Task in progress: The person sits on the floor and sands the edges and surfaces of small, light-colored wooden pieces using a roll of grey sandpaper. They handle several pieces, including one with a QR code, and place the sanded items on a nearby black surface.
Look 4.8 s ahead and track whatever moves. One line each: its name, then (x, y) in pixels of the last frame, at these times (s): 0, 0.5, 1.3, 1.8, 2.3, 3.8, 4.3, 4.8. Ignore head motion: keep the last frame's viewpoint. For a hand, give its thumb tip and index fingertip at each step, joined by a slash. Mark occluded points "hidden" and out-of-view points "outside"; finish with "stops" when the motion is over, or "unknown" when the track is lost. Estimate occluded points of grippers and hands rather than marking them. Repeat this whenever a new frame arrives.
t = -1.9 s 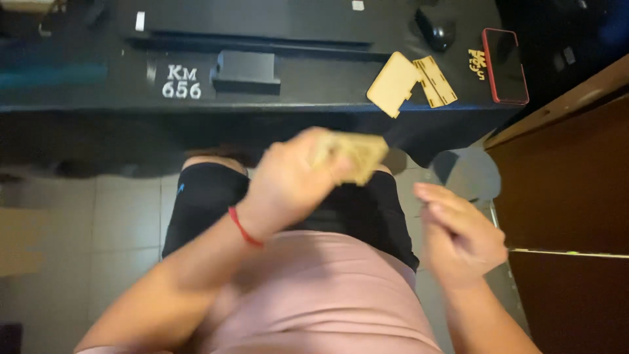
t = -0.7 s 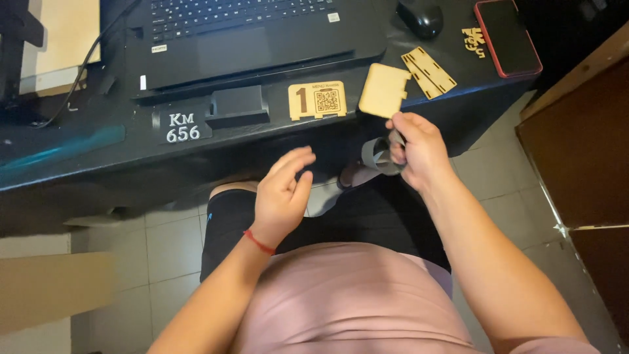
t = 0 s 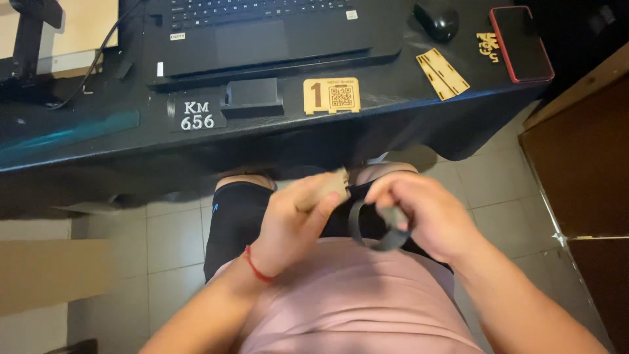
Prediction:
plain wooden panel with tabs: (324, 190) (332, 223) (332, 209) (339, 209) (327, 201) (320, 186) (324, 192) (316, 190)
curled grey sandpaper strip: (379, 225) (449, 151) (402, 189) (401, 194) (415, 208) (414, 174) (391, 185) (427, 171)
left hand: (341, 197)/(341, 181) (338, 210)/(337, 189) (341, 202)/(328, 164) (351, 205)/(332, 164) (334, 198)/(312, 164) (317, 178)/(294, 148) (327, 185)/(300, 153) (321, 185)/(293, 155)
right hand: (395, 191)/(369, 200) (422, 189)/(421, 191) (398, 232)/(405, 232) (406, 237)/(400, 238) (400, 248)/(404, 246) (397, 217)/(397, 226) (400, 215)/(402, 201) (411, 211)/(407, 206)

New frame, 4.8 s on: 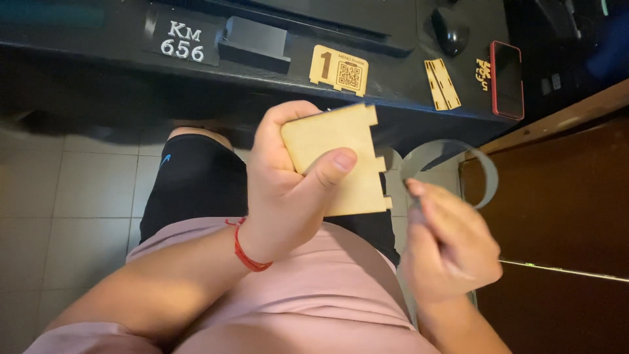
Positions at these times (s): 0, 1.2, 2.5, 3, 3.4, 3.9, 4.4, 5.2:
plain wooden panel with tabs: (336, 161) (359, 190) (366, 200) (363, 195) (343, 176) (360, 195) (366, 203) (375, 178)
curled grey sandpaper strip: (444, 169) (425, 128) (438, 148) (446, 155) (394, 170) (407, 145) (401, 167) (389, 207)
left hand: (348, 156)/(314, 118) (370, 181)/(352, 142) (341, 190)/(373, 189) (363, 190)/(379, 187) (365, 198)/(378, 190) (363, 202)/(377, 191) (384, 205)/(394, 186) (371, 193)/(382, 179)
right hand: (414, 205)/(417, 199) (412, 167)/(413, 167) (407, 183)/(396, 187) (405, 201)/(397, 193) (403, 211)/(391, 207) (425, 163)/(414, 159) (397, 202)/(387, 197) (418, 192)/(400, 182)

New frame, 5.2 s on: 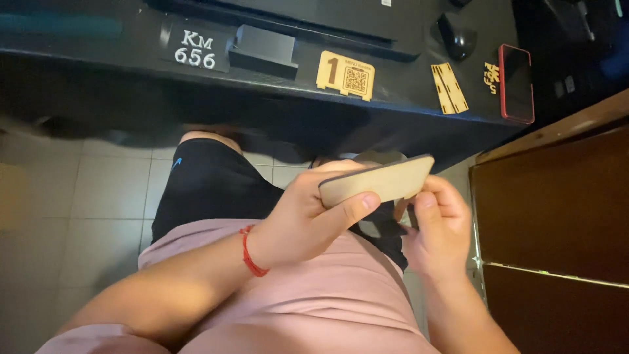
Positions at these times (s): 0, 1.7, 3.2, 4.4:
plain wooden panel with tabs: (378, 183) (375, 217) (373, 217) (392, 120)
curled grey sandpaper strip: (393, 211) (450, 191) (454, 188) (390, 176)
left hand: (374, 197)/(385, 183) (381, 251)/(394, 196) (375, 250)/(393, 203) (383, 128)/(373, 163)
right hand: (422, 197)/(405, 186) (417, 197)/(436, 211) (413, 256)/(398, 234) (407, 142)/(408, 157)

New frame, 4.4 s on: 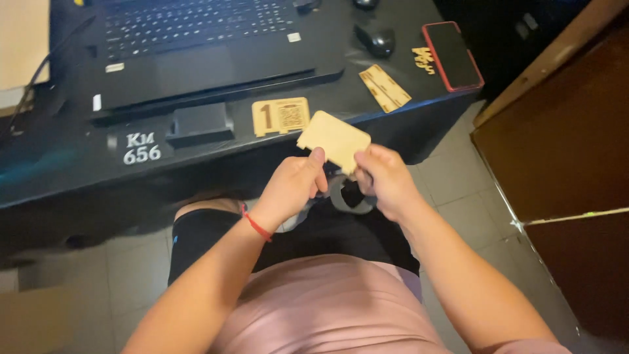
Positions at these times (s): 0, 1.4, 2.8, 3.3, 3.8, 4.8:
plain wooden panel with tabs: (334, 141) (325, 111) stops
curled grey sandpaper strip: (352, 193) (348, 216) (414, 201) (381, 171) (372, 196) (377, 193)
narrow slotted wooden strip: (382, 89) (313, 178) (348, 244) (348, 230) (343, 245) (331, 197)
left hand: (323, 154)/(329, 188) (296, 165)/(309, 176) (332, 215)/(347, 205) (332, 215)/(347, 214) (336, 209)/(344, 227) (301, 192)/(305, 200)
right hand: (356, 155)/(361, 169) (359, 197)/(334, 183) (353, 244)/(342, 242) (345, 210)/(362, 212) (360, 256)/(343, 235) (390, 193)/(386, 188)

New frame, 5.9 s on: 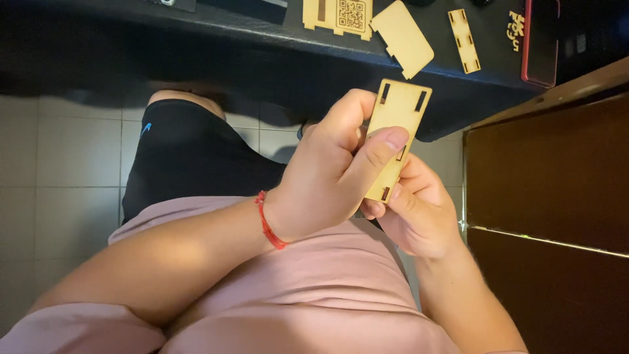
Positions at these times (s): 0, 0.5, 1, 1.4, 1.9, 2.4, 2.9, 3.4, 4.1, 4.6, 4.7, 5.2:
curled grey sandpaper strip: hidden hidden hidden hidden hidden hidden hidden (409, 204) (396, 166) (385, 181) stops
narrow slotted wooden strip: (394, 141) (398, 141) (403, 148) (401, 149) (404, 161) (403, 161) (407, 169) (405, 173) (362, 121) (352, 126) (351, 125) (357, 141)
left hand: (401, 133)/(388, 137) (402, 139)/(383, 142) (405, 147)/(383, 137) (405, 150)/(384, 141) (401, 155)/(384, 154) (400, 155)/(386, 150) (406, 163)/(389, 158) (405, 166)/(396, 163) (326, 140)/(392, 139) (346, 161)/(393, 128) (347, 163)/(394, 123) (347, 180)/(396, 138)
right hand: (394, 188)/(371, 177) (390, 192)/(383, 181) (392, 195)/(376, 198) (393, 198)/(373, 200) (413, 177)/(404, 174) (409, 171)/(402, 150) (415, 180)/(402, 161) (425, 205)/(410, 188) (386, 171)/(386, 178) (374, 188)/(381, 185) (377, 190)/(390, 183) (372, 183)/(387, 187)

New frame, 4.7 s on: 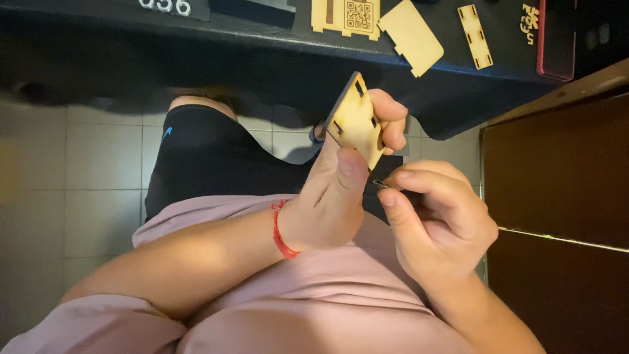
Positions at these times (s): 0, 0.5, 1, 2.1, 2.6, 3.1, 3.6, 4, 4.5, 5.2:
curled grey sandpaper strip: (388, 179) (388, 175) (384, 186) (355, 161) (395, 172) (409, 181) (457, 161) (480, 158) (408, 177) (413, 185)
narrow slotted wooden strip: (356, 122) (363, 137) (358, 153) (327, 155) (342, 191) (354, 183) (353, 179) (390, 188) (386, 176) (386, 173)
left hand: (351, 157)/(399, 119) (352, 173)/(402, 134) (349, 190)/(405, 143) (333, 164)/(329, 150) (370, 178)/(358, 176) (399, 179)/(382, 182) (403, 187)/(396, 168) (405, 189)/(416, 185) (408, 194)/(399, 212) (395, 180)/(387, 206)
right hand: (386, 186)/(398, 179) (380, 179)/(394, 182) (386, 193)/(404, 201) (345, 165)/(345, 153) (410, 172)/(431, 128) (418, 184)/(419, 158) (418, 183)/(417, 187) (407, 186)/(412, 190) (423, 191)/(407, 197) (403, 190)/(411, 171)

